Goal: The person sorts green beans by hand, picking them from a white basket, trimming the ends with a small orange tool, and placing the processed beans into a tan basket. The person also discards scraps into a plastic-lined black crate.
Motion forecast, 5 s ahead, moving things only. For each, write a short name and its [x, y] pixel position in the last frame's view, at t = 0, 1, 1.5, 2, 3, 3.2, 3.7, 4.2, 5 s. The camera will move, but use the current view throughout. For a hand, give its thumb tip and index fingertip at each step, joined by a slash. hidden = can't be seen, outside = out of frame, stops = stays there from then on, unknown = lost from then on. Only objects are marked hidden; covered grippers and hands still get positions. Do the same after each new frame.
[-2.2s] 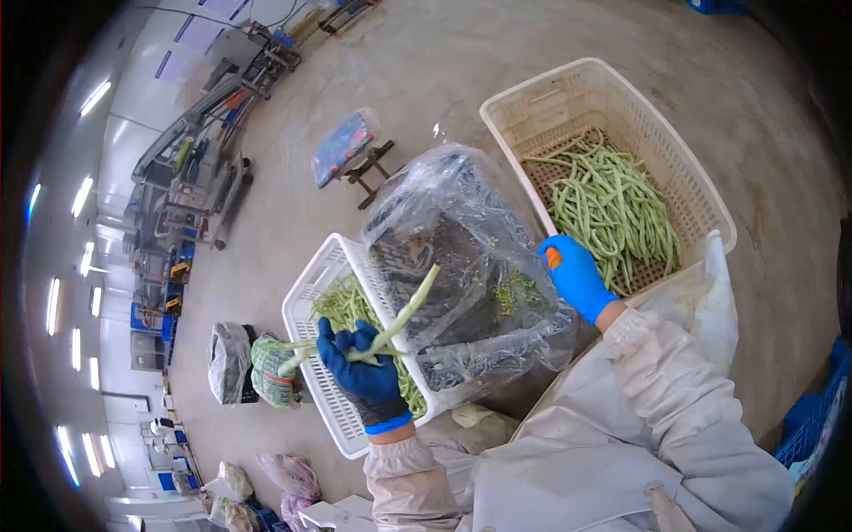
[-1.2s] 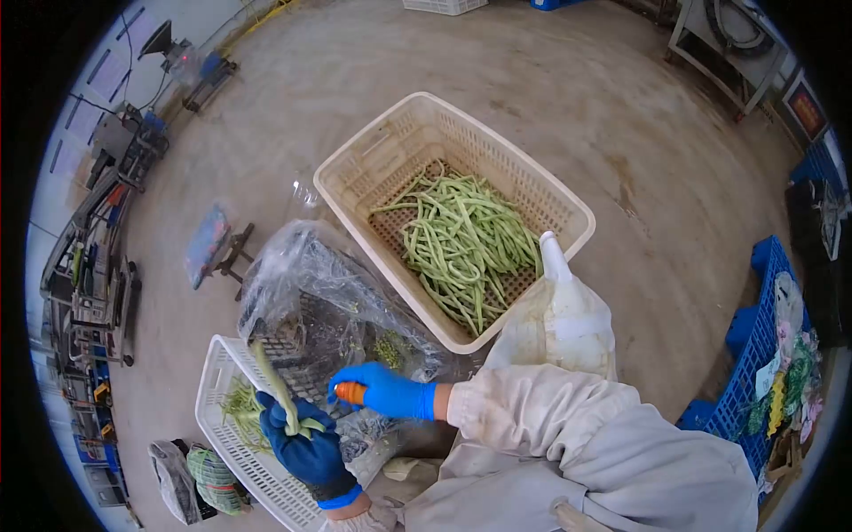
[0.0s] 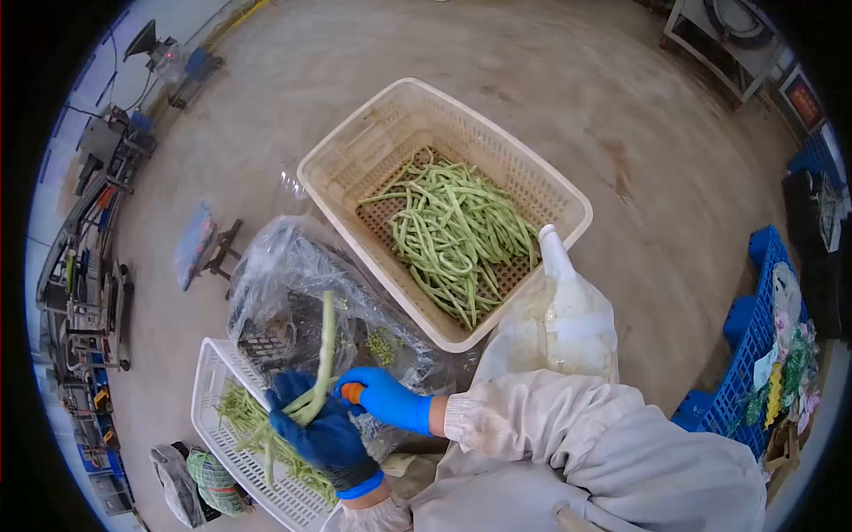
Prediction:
small orange-handled trimming tool: [353, 392] [375, 404] [376, 406] [375, 406] [371, 408] [371, 407] [334, 425] [322, 460] [353, 375]
large handful of green beans: hidden hidden hidden hidden [316, 454] [312, 461] [260, 481] [312, 466] [319, 473]
left hand: [271, 419]/[269, 385] [289, 485]/[277, 476] [290, 429]/[275, 441] [276, 451]/[275, 448] [333, 462]/[319, 465] [326, 467]/[321, 466] [276, 488]/[272, 477] [338, 480]/[328, 466] [344, 486]/[330, 476]
right hand: [349, 391]/[339, 391] [368, 403]/[361, 388] [375, 403]/[360, 391] [373, 403]/[361, 394] [365, 405]/[360, 396] [365, 405]/[359, 396] [327, 423]/[309, 402] [314, 457]/[288, 437] [342, 383]/[328, 374]

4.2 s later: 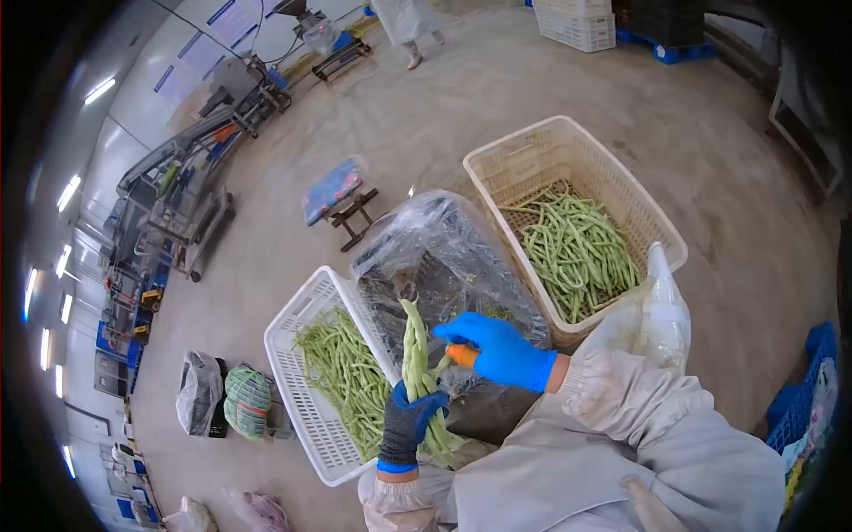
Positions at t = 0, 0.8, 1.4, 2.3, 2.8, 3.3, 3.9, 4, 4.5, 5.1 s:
small orange-handled trimming tool: [461, 355] [500, 306] [453, 384] [479, 358] [485, 360] [501, 330] [481, 352] [481, 353] [480, 342] [478, 361]
large handful of green beans: [421, 379] [423, 388] [429, 380] [449, 383] [455, 388] [458, 390] [448, 391] [448, 390] [459, 388] [441, 404]
left hand: [442, 397]/[433, 385] [442, 406]/[430, 396] [441, 399]/[426, 387] [466, 401]/[452, 389] [471, 403]/[457, 395] [472, 404]/[451, 397] [461, 407]/[431, 394] [461, 408]/[429, 392] [469, 404]/[447, 395] [458, 424]/[453, 407]
right hand: [454, 350]/[439, 326] [488, 310]/[479, 300] [462, 383]/[454, 378] [478, 358]/[464, 350] [489, 350]/[472, 337] [501, 336]/[490, 329] [477, 348]/[465, 339] [477, 352]/[463, 342] [482, 341]/[480, 338] [469, 365]/[456, 360]

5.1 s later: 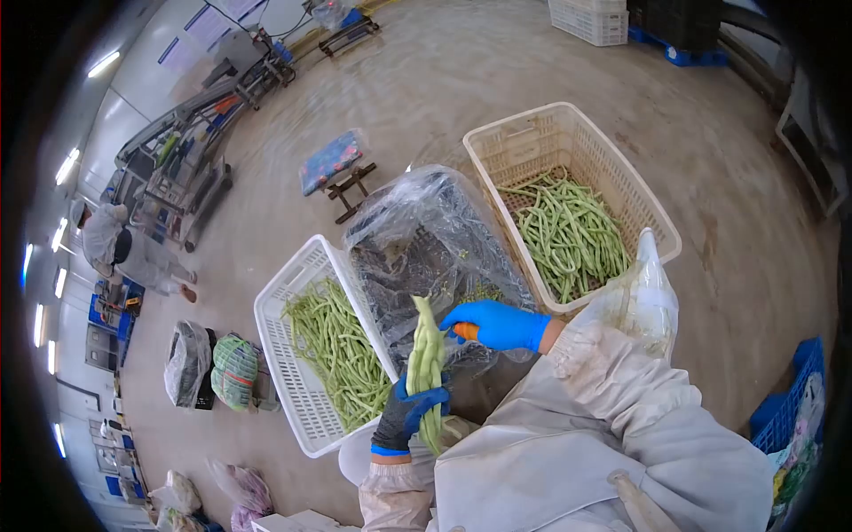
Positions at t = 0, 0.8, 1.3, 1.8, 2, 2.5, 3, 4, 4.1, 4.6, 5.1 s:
small orange-handled trimming tool: [465, 330] [504, 259] [489, 279] [470, 303] [467, 309] [472, 302] [475, 327] [458, 372] [456, 363] [463, 374] [461, 365]
large handful of green beans: [426, 372] [431, 361] [422, 360] [421, 362] [424, 359] [439, 375] [379, 350] [374, 359] stops
left hand: [441, 394]/[438, 377] [447, 381]/[439, 365] [435, 380]/[419, 370] [434, 385]/[419, 371] [437, 388]/[424, 372] [452, 401]/[446, 383] [378, 340]/[382, 328] [357, 351]/[363, 331] [360, 351]/[365, 330] [350, 357]/[354, 336] [345, 356]/[350, 337]
right hand: [456, 333]/[443, 328] [494, 263]/[487, 250] [465, 293]/[456, 290] [464, 295]/[448, 280] [460, 307]/[443, 294] [470, 303]/[460, 293] [469, 328]/[458, 318] [450, 371]/[432, 358] [449, 363]/[436, 349] [456, 373]/[441, 360] [454, 365]/[434, 332]

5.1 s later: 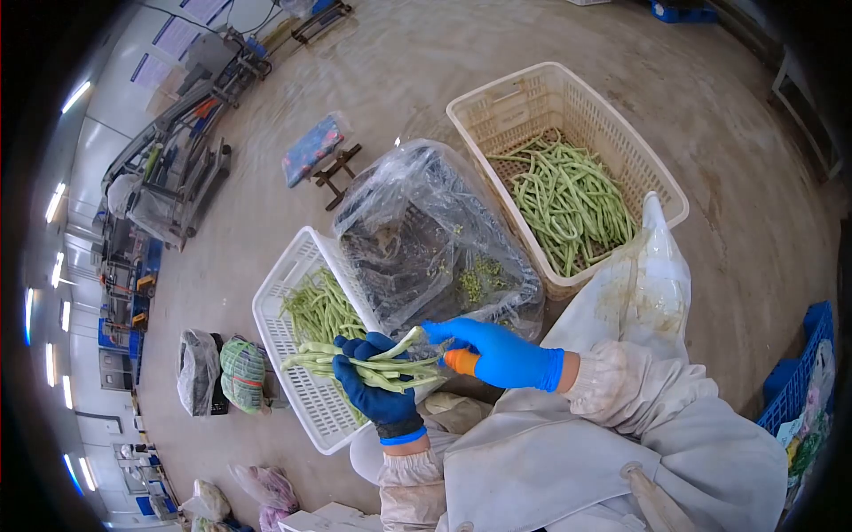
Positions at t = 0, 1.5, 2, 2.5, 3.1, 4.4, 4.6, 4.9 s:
small orange-handled trimming tool: [459, 360] [424, 357] [438, 337] [425, 356] [453, 333] [490, 277] [465, 294] [426, 371]
large handful of green beans: [366, 364] [327, 368] [341, 359] [337, 368] [348, 372] [339, 378] [332, 366] [338, 367]
left hand: [336, 362]/[339, 341] [338, 358]/[323, 336] [361, 349]/[339, 334] [338, 358]/[321, 335] [325, 367]/[321, 350] [344, 368]/[330, 342] [313, 364]/[311, 342] [318, 365]/[318, 345]
right hand: [452, 361]/[426, 328] [418, 357]/[404, 345] [443, 330]/[433, 323] [419, 350]/[399, 341] [449, 324]/[432, 306] [479, 286]/[473, 279] [461, 292]/[449, 268] [417, 368]/[404, 352]

